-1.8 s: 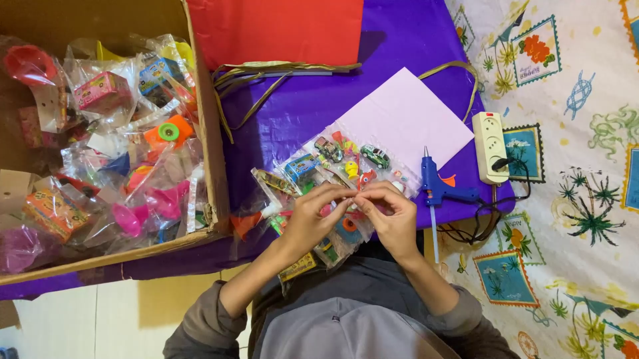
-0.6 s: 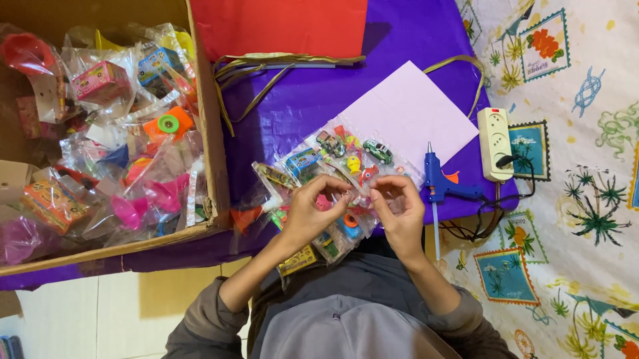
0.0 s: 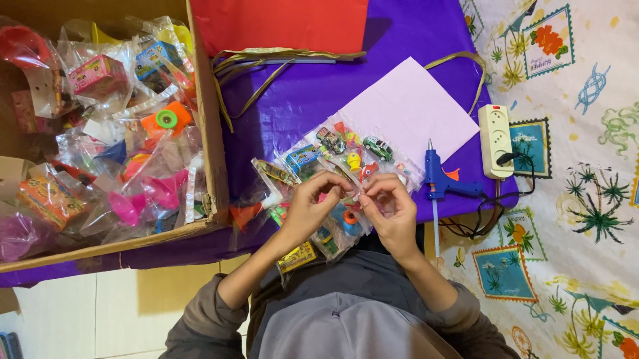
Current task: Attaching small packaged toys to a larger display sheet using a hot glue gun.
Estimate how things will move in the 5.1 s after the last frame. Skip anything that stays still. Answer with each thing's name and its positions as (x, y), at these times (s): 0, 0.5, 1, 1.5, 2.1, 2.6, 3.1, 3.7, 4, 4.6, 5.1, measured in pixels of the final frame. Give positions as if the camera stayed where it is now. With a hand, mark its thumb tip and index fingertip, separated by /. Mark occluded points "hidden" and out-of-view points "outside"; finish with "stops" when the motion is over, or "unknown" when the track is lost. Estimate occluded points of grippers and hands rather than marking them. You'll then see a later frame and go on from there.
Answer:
left hand: (344, 186)/(351, 187) (358, 182)/(359, 175) (353, 181)/(351, 172) (330, 180)/(330, 181) (339, 191)/(333, 188) (330, 193)/(325, 192) (330, 196)/(326, 202) (318, 184)/(322, 185) (299, 176)/(307, 181) (278, 200)/(285, 203) (307, 198)/(313, 201)
right hand: (360, 195)/(369, 193) (369, 176)/(362, 179) (357, 179)/(349, 183) (347, 182)/(339, 182) (334, 188)/(336, 185) (327, 192)/(330, 190) (327, 196)/(331, 196) (347, 182)/(346, 182) (315, 205)/(325, 171) (289, 212)/(287, 207) (315, 212)/(310, 214)

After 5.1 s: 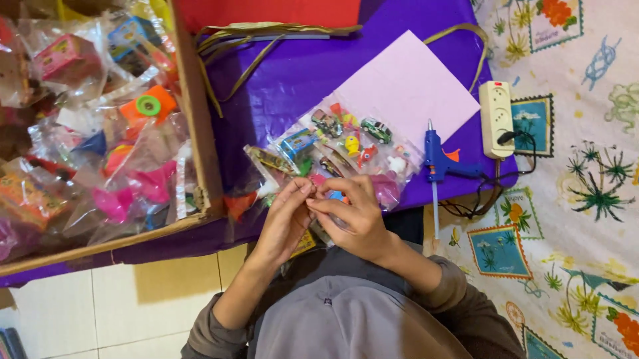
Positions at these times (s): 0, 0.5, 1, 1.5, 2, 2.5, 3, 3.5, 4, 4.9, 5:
orange toy camera in clear bag: (148, 106) (148, 106) (148, 106) (148, 106) (148, 106) (148, 106) (148, 106) (150, 108) (182, 141) (223, 183) (242, 197)
left hand: (306, 186)/(312, 188) (332, 186)/(334, 192) (273, 222)/(278, 227) (205, 267)/(207, 262) (163, 283)/(170, 274) (136, 275)/(152, 284) (23, 192)/(2, 164) (144, 176)/(133, 162) (138, 170)/(126, 146) (205, 187)/(172, 153) (229, 193)/(211, 163)
right hand: (316, 201)/(311, 203) (340, 194)/(345, 198) (346, 197)/(345, 199) (274, 226)/(272, 226) (238, 216)/(233, 221) (179, 176)/(170, 175) (145, 217)/(137, 191) (140, 113)/(105, 86) (180, 151)/(141, 125) (206, 182)/(192, 169) (239, 199)/(232, 189)

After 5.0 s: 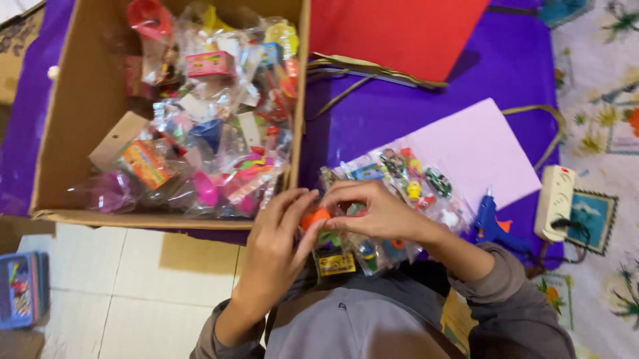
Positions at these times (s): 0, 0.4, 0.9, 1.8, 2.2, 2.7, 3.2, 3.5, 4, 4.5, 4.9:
orange toy camera in clear bag: (316, 219) (370, 251) (390, 273) (362, 260) (369, 231) (496, 228) (486, 255) (480, 248) (474, 248) (460, 237) (480, 234)
left hand: (320, 219)/(314, 192) (378, 263)/(380, 235) (402, 279)/(407, 261) (332, 263)/(339, 250) (214, 227)/(223, 210) (294, 216)/(294, 209) (275, 188)/(271, 190) (275, 188)/(276, 181) (270, 186)/(273, 183) stops
right hand: (324, 226)/(318, 215) (383, 261)/(377, 238) (409, 274)/(409, 271) (368, 277)/(366, 265) (374, 258)/(380, 223) (497, 245)/(503, 254) (513, 271)/(489, 251) (488, 251)/(499, 239) (481, 250)/(484, 249) (471, 240)/(474, 234) (507, 247)/(505, 235)

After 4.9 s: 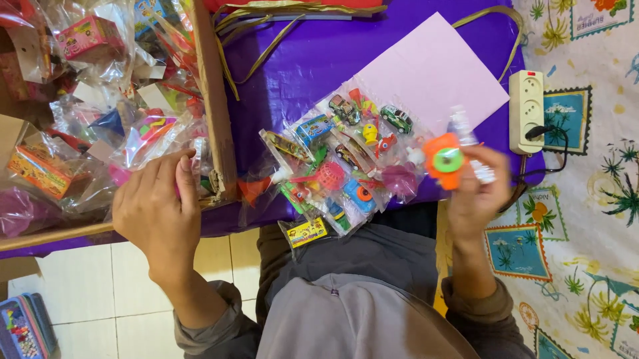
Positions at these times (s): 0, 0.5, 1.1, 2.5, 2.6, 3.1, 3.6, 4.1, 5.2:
orange toy camera in clear bag: (446, 161) (380, 134) (165, 91) (169, 65) stops
toy skateboard packet with header card: (47, 56) (47, 56) (47, 56) (45, 54) (48, 56) outside (73, 119) (316, 145) (358, 69)
left hand: (180, 157)/(188, 155) (148, 165)/(154, 158) (77, 164)/(93, 163) (87, 168)/(99, 174) (82, 166)/(97, 172) (93, 168)/(107, 174) (122, 155)/(108, 110) (271, 104)/(311, 101) (363, 20)/(365, 26)
right hand: (469, 163)/(467, 152) (382, 149)/(416, 103) (155, 112)/(115, 77) (95, 88)/(91, 76) (105, 96)/(97, 80) (60, 94)/outside (140, 137)/(82, 131) (354, 131)/(354, 67) (488, 161)/(479, 133)

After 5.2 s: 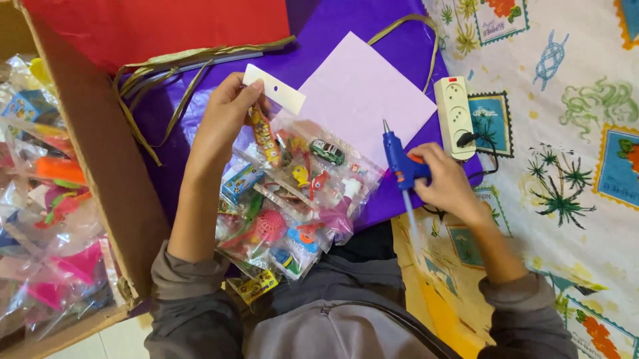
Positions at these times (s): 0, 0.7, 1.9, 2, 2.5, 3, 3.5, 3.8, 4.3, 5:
toy skateboard packet with header card: (264, 135) (260, 151) stops
blue hot glue gun: (400, 164) (340, 99) (327, 104) (324, 103) (329, 113) (332, 134) (343, 92) (355, 81) (343, 110) (333, 108)
left hand: (257, 84)/(264, 86) (268, 115)/(272, 112) stops
right hand: (423, 181)/(409, 157) (346, 120)/(342, 111) (336, 119)/(339, 116) (333, 119)/(337, 116) (336, 126)/(336, 121) (358, 130)/(346, 121) (350, 130)/(346, 123) (363, 131)/(348, 108) (342, 124)/(347, 118) (331, 118)/(339, 119)

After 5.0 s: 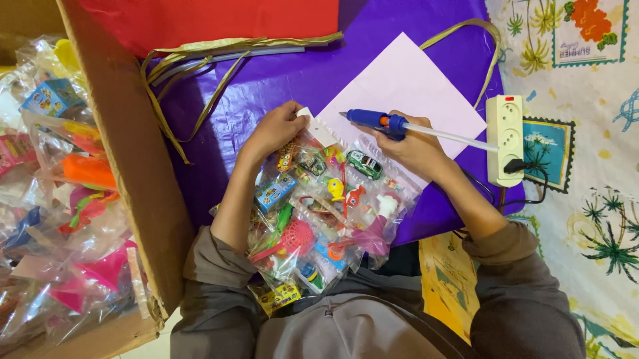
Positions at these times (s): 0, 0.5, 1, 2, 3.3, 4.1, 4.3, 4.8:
toy skateboard packet with header card: (288, 156) (288, 155) (289, 154) (325, 151) (327, 154) stops
blue hot glue gun: (379, 122) (381, 128) (381, 133) (396, 110) (403, 113) (404, 114) (406, 116) (412, 131)
left hand: (306, 121)/(307, 118) (306, 121)/(308, 118) (306, 121)/(308, 117) (332, 116)/(329, 104) (331, 122)/(328, 107) (337, 124)/(333, 117) (351, 126)/(335, 119) (347, 150)/(336, 128)
right hand: (375, 132)/(385, 134) (380, 139)/(392, 141) (380, 150)/(393, 141) (375, 128)/(379, 130) (387, 128)/(387, 130) (388, 129)/(388, 131) (386, 129)/(385, 130) (397, 144)/(400, 145)

